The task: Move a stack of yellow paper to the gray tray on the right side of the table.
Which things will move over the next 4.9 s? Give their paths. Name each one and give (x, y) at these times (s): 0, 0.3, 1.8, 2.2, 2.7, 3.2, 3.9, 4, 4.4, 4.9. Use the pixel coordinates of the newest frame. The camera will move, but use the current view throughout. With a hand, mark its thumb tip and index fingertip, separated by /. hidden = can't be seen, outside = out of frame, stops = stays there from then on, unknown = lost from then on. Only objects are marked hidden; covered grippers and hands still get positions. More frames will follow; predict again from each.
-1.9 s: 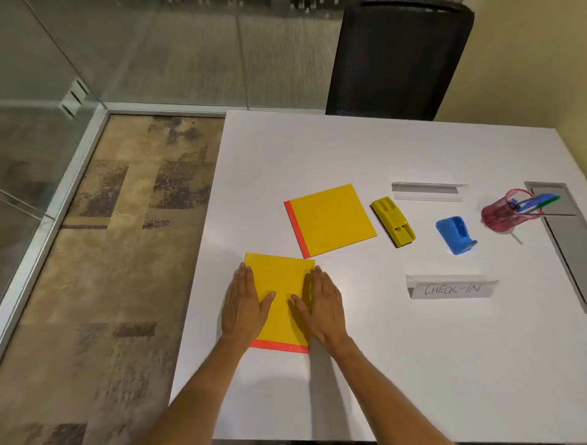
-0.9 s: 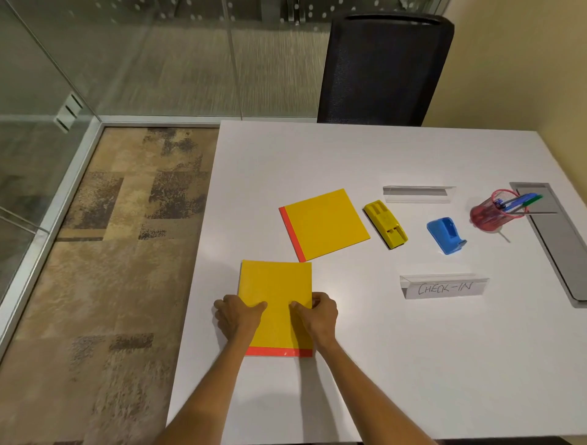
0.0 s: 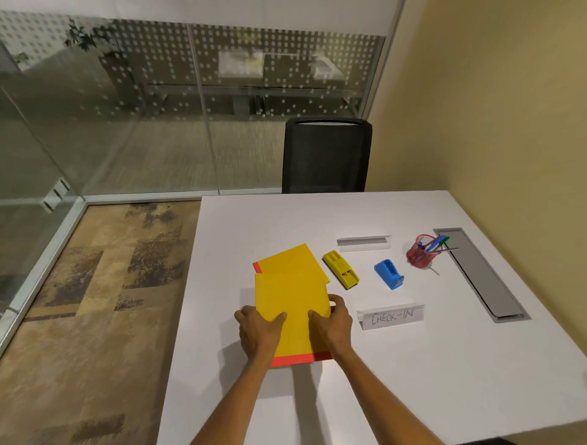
yellow paper stack with red edge: (293, 316) (331, 312) (530, 298) (539, 271) (499, 252) (483, 251) stops
left hand: (288, 313)/(259, 315) (323, 308)/(291, 307) (530, 294)/(496, 292) (541, 267)/(515, 263) (500, 253)/(481, 252) (484, 252)/(476, 250) (486, 254)/(466, 251) (487, 256)/(465, 249) (506, 246)/(491, 229) (550, 252)/(528, 226)
right hand: (313, 312)/(326, 298) (349, 307)/(362, 293) (556, 295)/(558, 282) (562, 266)/(563, 257) (515, 249)/(519, 244) (497, 249)/(502, 247) (496, 250)/(504, 247) (497, 250)/(506, 245) (512, 245)/(518, 237) (552, 244)/(558, 228)

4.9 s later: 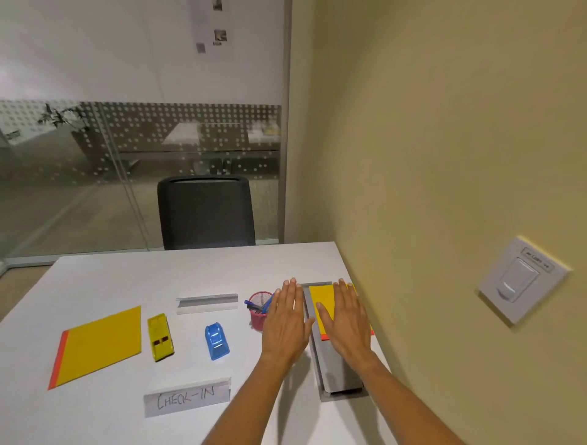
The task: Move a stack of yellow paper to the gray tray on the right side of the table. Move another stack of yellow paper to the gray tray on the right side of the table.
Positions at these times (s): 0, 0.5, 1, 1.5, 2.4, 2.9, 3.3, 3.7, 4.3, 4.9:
yellow paper stack with red edge: (98, 345) (98, 345) (98, 345) (98, 345) (98, 345) (98, 345) (111, 345) (112, 353) (103, 366) (67, 344)
left hand: (315, 311)/(297, 281) (252, 337)/(228, 287) (192, 361)/(161, 305) (71, 372)/(43, 322) outside (36, 345)/(37, 321) (75, 340)/(71, 319) (86, 344)/(75, 327) (64, 352)/(62, 347) (7, 341)/(7, 336)
right hand: (321, 302)/(338, 281) (254, 340)/(291, 298) (196, 360)/(240, 308) (85, 372)/(135, 318) outside/(25, 317) (51, 354)/(89, 332) (78, 358)/(111, 340) (80, 361)/(112, 341) (89, 356)/(121, 338) (47, 334)/(78, 319)

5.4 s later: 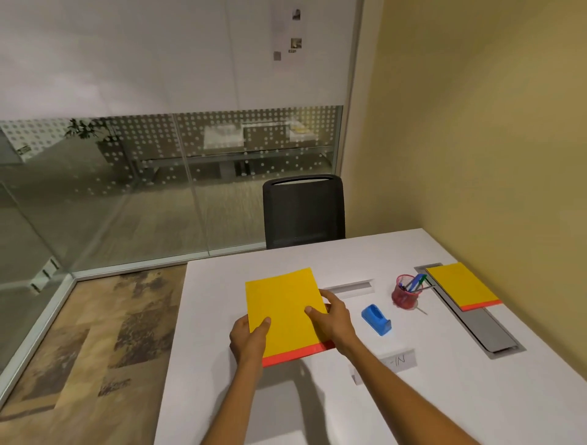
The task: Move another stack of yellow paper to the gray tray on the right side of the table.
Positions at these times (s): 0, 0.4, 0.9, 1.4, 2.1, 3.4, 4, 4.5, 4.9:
yellow paper stack with red edge: (287, 315) (349, 315) (465, 322) (487, 316) (511, 286) (465, 284) stops
left hand: (268, 319)/(263, 317) (335, 320)/(325, 318) (465, 331)/(455, 330) (487, 324)/(467, 323) (515, 290)/(494, 283) (459, 296)/(459, 290) (457, 298)/(458, 291) (458, 300)/(456, 293) (460, 303)/(459, 296)
right hand: (307, 307)/(316, 292) (376, 309)/(379, 292) (498, 314)/(489, 294) (524, 310)/(514, 291) (539, 279)/(536, 272) (486, 285)/(486, 283) (484, 288)/(482, 284) stops

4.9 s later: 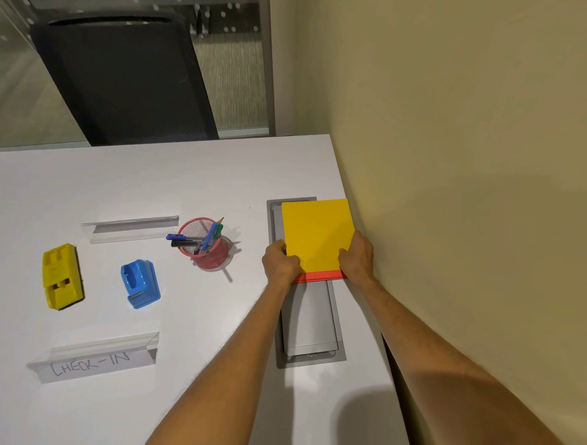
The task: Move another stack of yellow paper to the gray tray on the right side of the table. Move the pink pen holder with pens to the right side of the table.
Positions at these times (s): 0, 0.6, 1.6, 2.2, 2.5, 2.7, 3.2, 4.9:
pink mesh pen holder with pens: (205, 243) (205, 243) (205, 243) (205, 243) (205, 243) (205, 243) (205, 243) (319, 275)
left hand: (290, 267)/(292, 257) (293, 268)/(292, 260) (280, 250)/(267, 223) (158, 279)/(130, 242) (142, 296)/(111, 260) (151, 296)/(123, 262) (179, 289)/(156, 260) (237, 334)/(211, 300)
right hand: (345, 252)/(348, 245) (340, 252)/(346, 245) (311, 238)/(337, 221) (204, 256)/(236, 227) (188, 265)/(220, 235) (197, 266)/(224, 239) (191, 267)/(226, 239) (297, 290)/(319, 263)

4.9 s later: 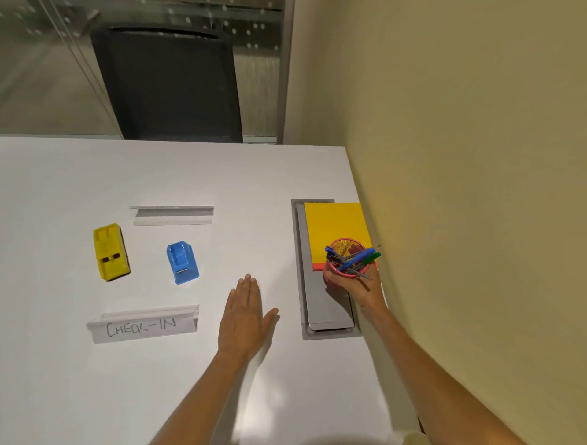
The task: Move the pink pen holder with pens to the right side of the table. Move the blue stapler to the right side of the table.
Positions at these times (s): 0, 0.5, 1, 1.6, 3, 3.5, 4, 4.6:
pink mesh pen holder with pens: (346, 261) (374, 278) (374, 277) (375, 276) (380, 278) stops
blue plastic stapler: (182, 261) (182, 261) (182, 261) (182, 261) (182, 261) (182, 257) (200, 264) (336, 315)
left hand: (275, 307)/(251, 279) (266, 333)/(242, 304) (261, 340)/(239, 310) (260, 340)/(240, 309) (253, 353)/(243, 326) unknown
right hand: (328, 273)/(345, 252) (359, 289)/(370, 271) (360, 289)/(374, 274) (361, 289)/(374, 274) (162, 276)/(198, 248) (166, 272)/(186, 252) (197, 278)/(203, 265) (341, 332)/(332, 305)

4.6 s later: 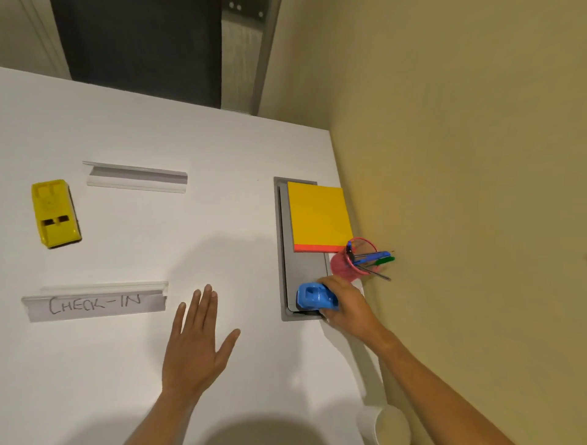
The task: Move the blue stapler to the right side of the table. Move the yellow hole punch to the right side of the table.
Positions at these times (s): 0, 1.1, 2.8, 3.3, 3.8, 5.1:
blue plastic stapler: (316, 296) (348, 303) hidden (353, 297) stops
yellow plastic hole punch: (56, 214) (56, 214) (52, 202) (65, 196) (167, 214) (348, 341)
right hand: (325, 312)/(317, 285) (345, 318)/(343, 288) (29, 218)/(70, 206) (62, 208)/(89, 202) (169, 230)/(185, 215) (359, 354)/(353, 328)

